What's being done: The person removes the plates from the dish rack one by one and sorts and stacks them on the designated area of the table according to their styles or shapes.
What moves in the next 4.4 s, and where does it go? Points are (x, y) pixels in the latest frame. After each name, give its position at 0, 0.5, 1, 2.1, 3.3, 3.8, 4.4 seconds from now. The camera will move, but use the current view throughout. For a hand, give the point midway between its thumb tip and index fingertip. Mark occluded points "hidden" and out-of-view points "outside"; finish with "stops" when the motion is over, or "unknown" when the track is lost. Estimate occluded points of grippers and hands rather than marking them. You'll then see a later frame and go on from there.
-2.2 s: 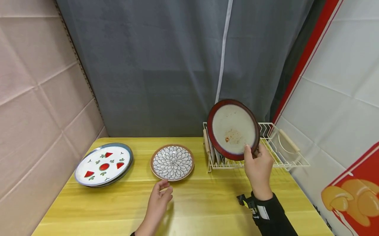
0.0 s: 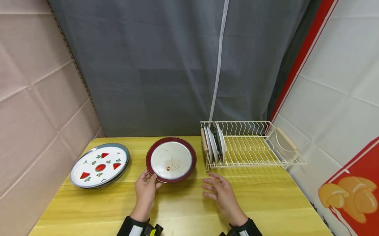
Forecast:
larger white plate with teal lettered rim: (220, 142) (220, 142) (220, 142) (220, 142) (221, 134) (232, 123) (230, 127)
left hand: (153, 172) (152, 171) (152, 170) (156, 176) (161, 181) stops
right hand: (212, 176) (213, 177) (214, 177) (233, 148) (229, 136) (243, 127) (244, 135)

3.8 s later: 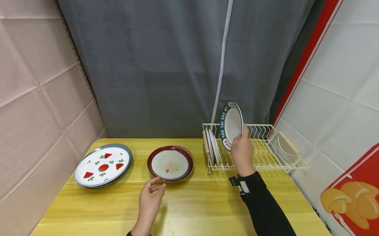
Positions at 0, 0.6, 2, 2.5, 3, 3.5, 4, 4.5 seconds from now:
larger white plate with teal lettered rim: (232, 126) (230, 129) (195, 168) (185, 163) (171, 158) (168, 161) stops
left hand: (163, 182) (165, 182) (174, 179) (166, 175) (154, 174) (153, 174) (154, 174) (162, 176)
right hand: (244, 129) (245, 137) (212, 174) (209, 171) (215, 170) (217, 167) (220, 162) (225, 151)

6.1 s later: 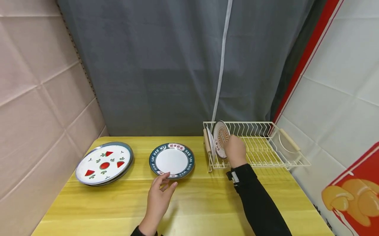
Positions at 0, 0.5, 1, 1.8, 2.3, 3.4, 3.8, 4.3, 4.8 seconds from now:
white plate with orange sunburst pattern: (222, 139) (231, 127) (205, 149) (192, 165) (190, 167) (169, 160) (170, 161) (173, 158) (173, 158)
left hand: (174, 180) (173, 175) (172, 170) (173, 174) (171, 175) (155, 170) (156, 170) (155, 173) (162, 178)
right hand: (231, 145) (248, 142) (223, 159) (209, 175) (207, 176) (219, 148) (214, 143) (213, 145) (223, 144)

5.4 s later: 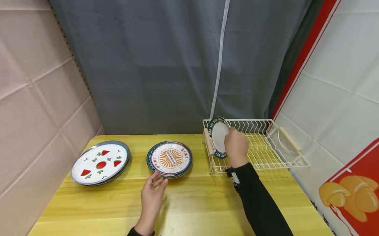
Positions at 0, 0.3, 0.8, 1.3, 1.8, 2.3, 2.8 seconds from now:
smaller white plate with teal lettered rim: (220, 138) (224, 131) (220, 132) (199, 156) (191, 168) (178, 161) (168, 157)
left hand: (163, 178) (163, 177) (166, 175) (170, 174) (170, 176) (159, 169) (152, 165)
right hand: (234, 132) (241, 127) (242, 130) (224, 153) (213, 166) (213, 168) (215, 173)

